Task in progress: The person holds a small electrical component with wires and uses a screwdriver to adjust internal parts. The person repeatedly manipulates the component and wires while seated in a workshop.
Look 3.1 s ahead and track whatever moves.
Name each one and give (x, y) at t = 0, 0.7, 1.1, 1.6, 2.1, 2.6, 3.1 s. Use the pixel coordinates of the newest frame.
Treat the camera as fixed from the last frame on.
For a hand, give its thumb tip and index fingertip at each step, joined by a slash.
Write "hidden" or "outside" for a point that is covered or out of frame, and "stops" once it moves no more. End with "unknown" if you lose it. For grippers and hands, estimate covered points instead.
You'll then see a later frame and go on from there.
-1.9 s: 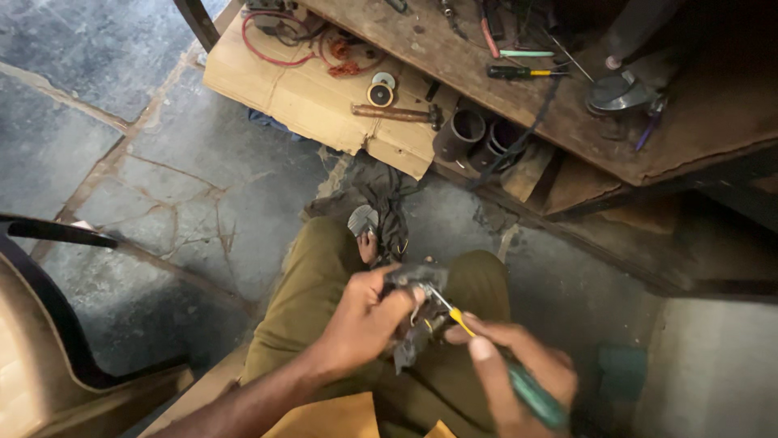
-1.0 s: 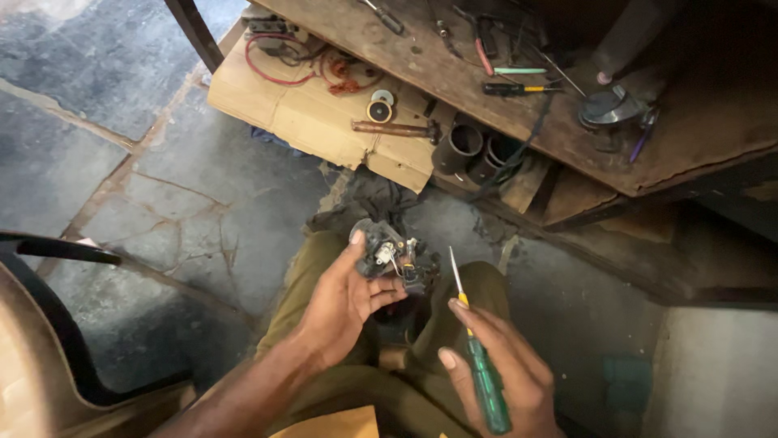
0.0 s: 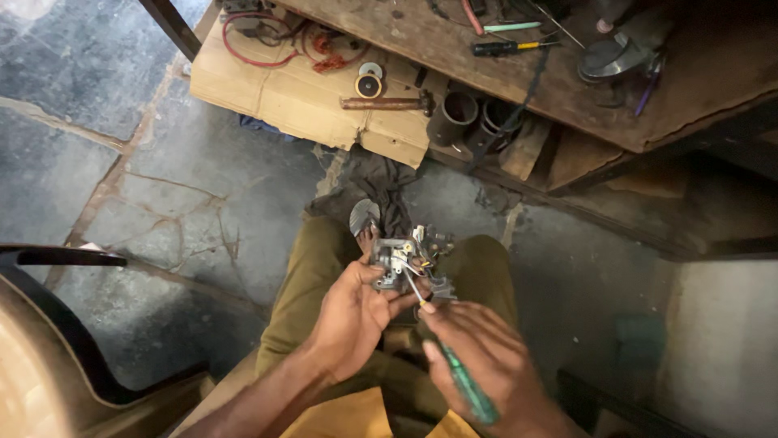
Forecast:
black switch assembly with wires: (401, 263) (403, 267) (412, 275) (421, 273) (431, 275) stops
green and yellow screwdriver: (449, 353) (573, 361) (515, 329) (492, 325) (477, 348) (473, 357) (511, 323)
left hand: (378, 267)/(400, 246) (375, 265)/(404, 251) (382, 273)/(425, 258) (392, 263)/(430, 246) (406, 272)/(424, 234) (403, 276)/(417, 234) (419, 302)/(419, 232)
right hand: (426, 344)/(425, 307) (550, 319)/(548, 290) (471, 306)/(465, 265) (453, 306)/(455, 286) (451, 315)/(470, 289) (436, 326)/(443, 292) (474, 300)/(471, 276)

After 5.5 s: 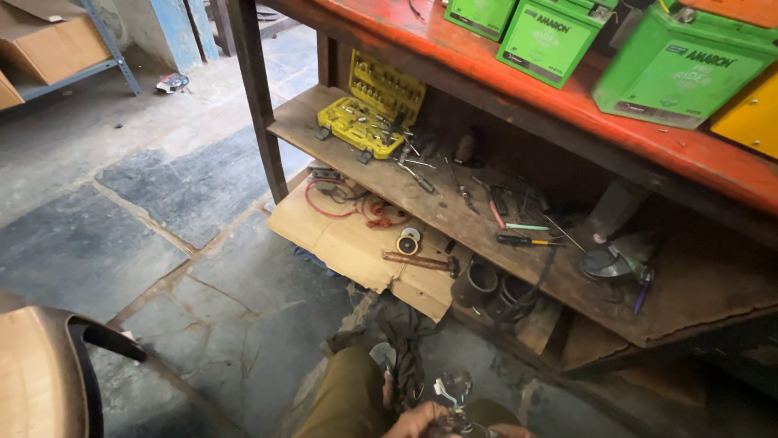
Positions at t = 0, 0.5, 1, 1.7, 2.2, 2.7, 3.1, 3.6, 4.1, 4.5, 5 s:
black switch assembly with wires: (455, 421) (446, 421) (445, 431) (454, 432) (451, 422) (457, 430) (457, 435) (449, 422) (447, 415) (448, 423) (461, 436)
left hand: (458, 435)/(454, 410) (458, 433)/(453, 409) outside/(452, 404) outside/(464, 418) outside/(456, 408) outside/(455, 416) outside/(455, 405) outside/(449, 406) (430, 386)/(443, 389) (442, 418)/(450, 401) (453, 416)/(466, 421)

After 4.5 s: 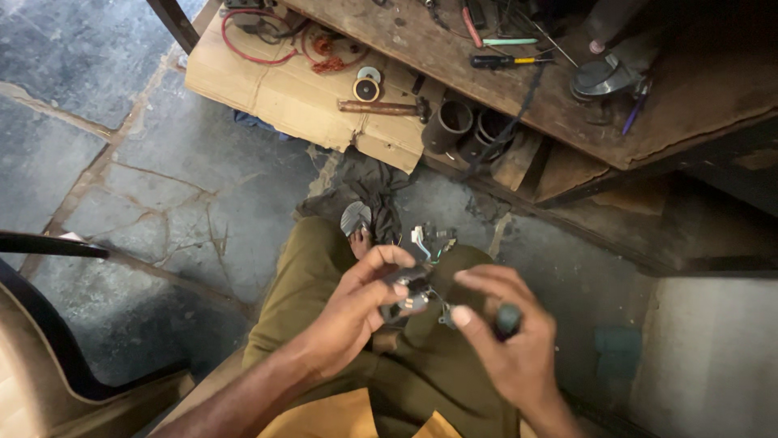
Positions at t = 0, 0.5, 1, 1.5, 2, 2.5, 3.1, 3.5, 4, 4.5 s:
black switch assembly with wires: (407, 292) (422, 303) (422, 312) (413, 288) (420, 289) (425, 296) (414, 303) (414, 293) stops
green and yellow screwdriver: (506, 321) (458, 360) (460, 365) (496, 322) (508, 313) (500, 314) stops
left hand: (400, 289)/(409, 268) (412, 285)/(429, 284) (418, 287)/(435, 291) (409, 292)/(421, 268) (415, 294)/(426, 272) (422, 306)/(432, 282) (425, 320)/(424, 294) (416, 296)/(420, 275) (412, 295)/(422, 284) (416, 313)/(419, 276)
right hand: (456, 314)/(459, 281) (427, 329)/(434, 316) (429, 333)/(432, 325) (441, 324)/(452, 286) (471, 302)/(459, 288) (457, 305)/(458, 296) (446, 310)/(453, 298) (455, 312)/(454, 296) stops

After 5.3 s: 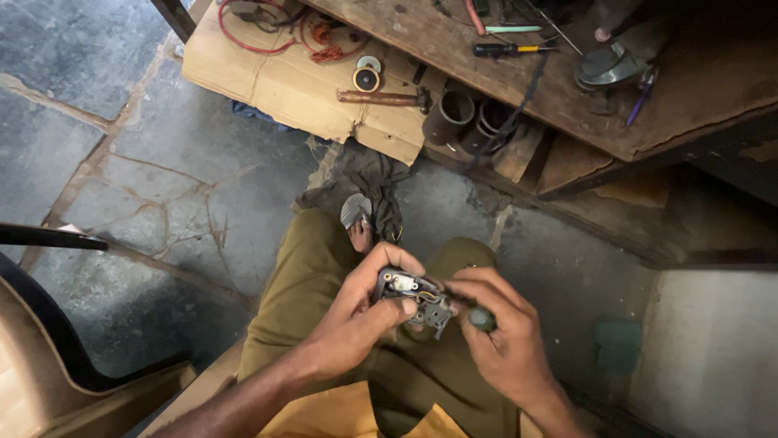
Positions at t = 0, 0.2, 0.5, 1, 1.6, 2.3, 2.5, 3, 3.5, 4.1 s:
green and yellow screwdriver: (481, 319) (483, 320) (483, 332) (474, 348) (460, 345) (475, 330) (474, 320) (485, 315) (489, 312) (491, 309)
right hand: (459, 313)/(452, 286) (452, 309)/(451, 292) (466, 312)/(457, 288) (456, 310)/(463, 298) (444, 318)/(450, 309) (437, 311)/(443, 294) (444, 304)/(449, 283) (436, 309)/(436, 291) (438, 308)/(441, 295) (441, 314)/(441, 304)

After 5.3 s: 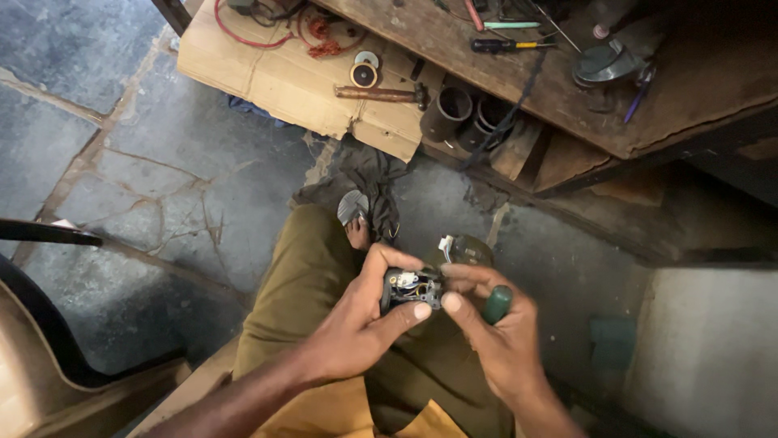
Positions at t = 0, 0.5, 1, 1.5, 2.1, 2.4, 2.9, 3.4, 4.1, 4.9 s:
green and yellow screwdriver: (495, 307) (491, 315) (490, 315) (489, 312) (487, 318) (493, 315) (484, 346) (479, 338) (486, 311) (494, 300)
left hand: (426, 308)/(417, 272) (423, 304)/(418, 275) (418, 307)/(419, 269) (410, 307)/(412, 278) (427, 310)/(410, 277) (429, 313)/(411, 279) (414, 301)/(406, 275) (419, 305)/(409, 277) (412, 290)/(403, 262) (416, 291)/(405, 265)
right hand: (448, 302)/(447, 279) (441, 322)/(440, 279) (444, 309)/(448, 282) (447, 299)/(448, 287) (444, 302)/(444, 290) (446, 303)/(448, 291) (437, 314)/(449, 302) (439, 314)/(452, 295) (445, 307)/(442, 284) (459, 292)/(452, 271)

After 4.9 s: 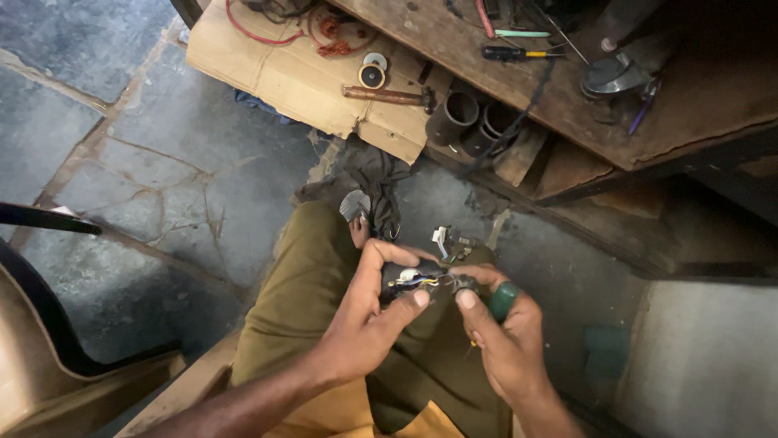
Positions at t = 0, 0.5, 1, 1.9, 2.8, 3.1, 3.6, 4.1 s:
green and yellow screwdriver: (498, 305) (476, 308) (501, 307) (497, 310) (478, 339) (464, 342) (527, 308) (502, 343)
left hand: (423, 293)/(413, 266) (421, 296)/(413, 267) (418, 293)/(414, 268) (417, 301)/(416, 265) (413, 297)/(421, 278) (407, 301)/(419, 281) (398, 284)/(406, 265) (396, 280)/(404, 257)
right hand: (464, 296)/(457, 275) (446, 307)/(444, 292) (458, 299)/(456, 281) (459, 295)/(463, 269) (449, 308)/(463, 274) (440, 308)/(458, 283) (482, 296)/(485, 285) (524, 364)/(498, 296)

